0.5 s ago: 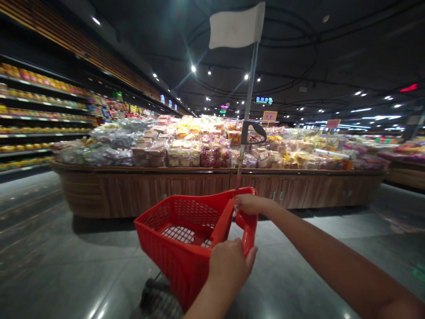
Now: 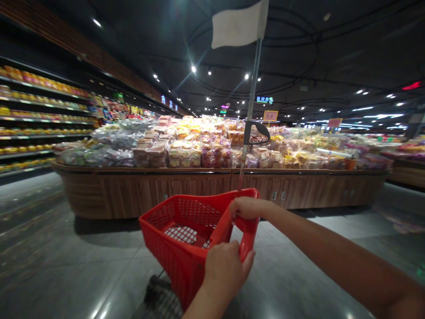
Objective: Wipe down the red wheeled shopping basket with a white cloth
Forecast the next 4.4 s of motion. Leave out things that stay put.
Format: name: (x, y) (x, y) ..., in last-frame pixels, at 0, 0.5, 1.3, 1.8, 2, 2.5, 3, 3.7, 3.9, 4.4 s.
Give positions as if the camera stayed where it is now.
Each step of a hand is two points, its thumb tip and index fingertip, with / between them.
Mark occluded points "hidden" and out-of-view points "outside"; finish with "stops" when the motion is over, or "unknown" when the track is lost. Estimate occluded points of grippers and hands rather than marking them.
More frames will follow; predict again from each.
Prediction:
red wheeled shopping basket with flag pole: (197, 237) (197, 236) (199, 237) (202, 237) (204, 237) (210, 234) (211, 232) (213, 226) stops
white cloth: (234, 218) (246, 201) (246, 245) (240, 243) (252, 233) (239, 242) (229, 247) (244, 237) (247, 233) (243, 216)
left hand: (251, 251)/(237, 257) (246, 251)/(233, 257) (239, 254)/(226, 259) (224, 257)/(212, 265) (219, 256)/(207, 266) (226, 241)/(218, 249) (217, 232)/(207, 241) (207, 219)/(200, 228) (208, 219)/(200, 227) (209, 226)/(197, 229)
right hand: (239, 210)/(234, 217) (249, 199)/(244, 202) (251, 255)/(246, 245) (245, 253)/(241, 245) (257, 237)/(254, 229) (247, 249)/(241, 234) (237, 255)/(229, 247) (246, 245)/(238, 240) (252, 240)/(247, 231) (251, 219)/(242, 215)

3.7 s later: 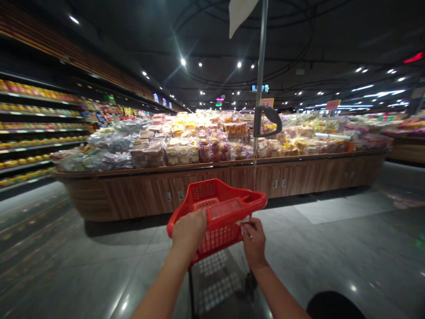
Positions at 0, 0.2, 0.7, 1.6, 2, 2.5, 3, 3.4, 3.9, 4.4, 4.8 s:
white cloth: (243, 224) (246, 220) (241, 205) (210, 205) (200, 208) (235, 201) (258, 203) (246, 212) (244, 217) (255, 202) (258, 207)
left hand: (206, 211)/(200, 220) (207, 211)/(201, 219) (208, 217)/(197, 221) (214, 232)/(199, 225) (214, 230)/(200, 221) (212, 231)/(198, 224) (212, 230)/(197, 225) (214, 230)/(198, 226) (215, 227)/(199, 225) (215, 225)/(198, 224) (211, 225)/(196, 226)
right hand: (245, 231)/(238, 228) (251, 227)/(245, 218) (249, 208)/(240, 204) (216, 204)/(216, 207) (206, 206)/(206, 210) (237, 201)/(238, 205) (257, 204)/(255, 205) (251, 220)/(244, 220) (249, 212)/(249, 210) (257, 200)/(258, 201) (261, 200)/(260, 200)

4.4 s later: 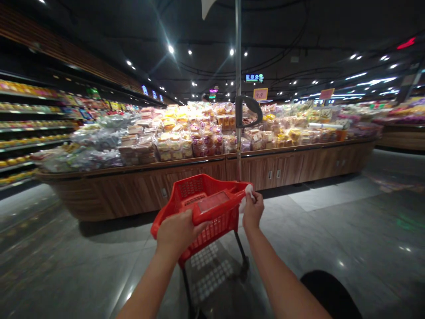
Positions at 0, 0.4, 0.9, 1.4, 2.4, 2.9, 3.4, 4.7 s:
red wheeled shopping basket with flag pole: (200, 213) (198, 212) (195, 213) (194, 214) (206, 215) (203, 217) (206, 215) (221, 214)
white cloth: (247, 195) (250, 199) (228, 190) (228, 195) (251, 207) (243, 224) (233, 219) (241, 221)
left hand: (205, 220)/(189, 221) (202, 221)/(186, 222) (205, 220)/(188, 221) (202, 225)/(184, 223) (177, 235)/(173, 215) (233, 222)/(227, 225) (216, 223)/(213, 231) (208, 222)/(210, 227)
right hand: (249, 193)/(250, 194) (253, 193)/(253, 193) (230, 188)/(230, 192) (232, 191)/(232, 196) (256, 210)/(250, 204) (246, 220)/(242, 212) (236, 221)/(227, 216) (238, 223)/(239, 221)

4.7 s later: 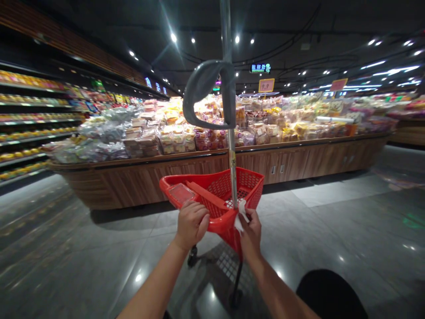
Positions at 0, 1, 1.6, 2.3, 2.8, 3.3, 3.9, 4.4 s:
red wheeled shopping basket with flag pole: (221, 207) (218, 209) (217, 212) (226, 214) (233, 218) (237, 219) (238, 220) (235, 218)
white cloth: (241, 215) (235, 216) (230, 217) (216, 230) (213, 217) (203, 217) (208, 220) (200, 208)
left hand: (208, 215)/(210, 220) (217, 222)/(212, 228) (193, 227)/(190, 234) (188, 223)/(187, 230) (193, 217)/(193, 222) (185, 214)/(182, 225) (183, 212)/(182, 224) (183, 211)/(182, 223)
right hand: (239, 216)/(240, 215) (238, 211)/(228, 204) (237, 217)/(225, 207) (227, 237)/(213, 228) (216, 214)/(206, 216) (202, 214)/(200, 219) (202, 219)/(201, 223) (203, 208)/(195, 213)

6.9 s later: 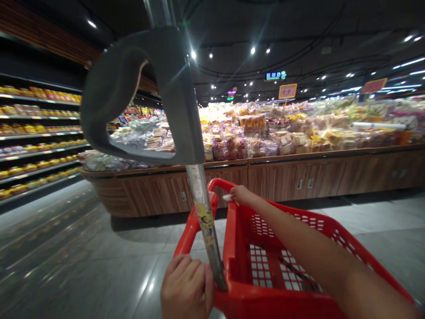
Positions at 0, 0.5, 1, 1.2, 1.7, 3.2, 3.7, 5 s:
red wheeled shopping basket with flag pole: (282, 269) (285, 275) (283, 277) (282, 276) (277, 272) (272, 267) (271, 265) (278, 275)
white cloth: (228, 198) (227, 220) (227, 241) (227, 245) (236, 253) (271, 272) (287, 276) hidden
left hand: (208, 265)/(209, 278) (209, 263)/(209, 278) (208, 261)/(206, 278) (208, 259)/(206, 276) (210, 257)/(207, 272) (204, 256)/(201, 271) (199, 256)/(198, 264) unknown
right hand: (227, 196)/(232, 200) (231, 218)/(231, 218) (231, 241)/(227, 242) (230, 245)/(225, 247) (238, 261)/(236, 263) (285, 279)/(275, 279) (302, 286)/(288, 278) (274, 258)/(279, 267)

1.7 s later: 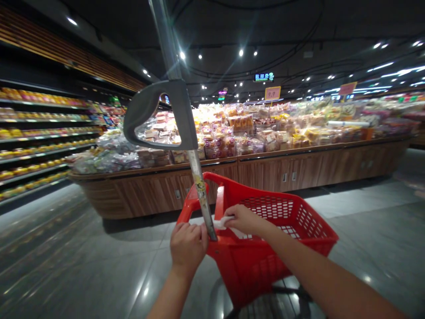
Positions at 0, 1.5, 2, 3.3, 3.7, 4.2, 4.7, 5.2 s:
white cloth: (224, 223) (251, 236) (262, 238) hidden (253, 310) (259, 316) (256, 306) (258, 318)
right hand: (225, 228)/(224, 230) (260, 239)/(253, 240) (272, 243)/(263, 239) (251, 222)/(254, 228) (250, 249)/(249, 248) (265, 313)/(266, 316) (278, 282)/(271, 284) (271, 300)/(266, 300)

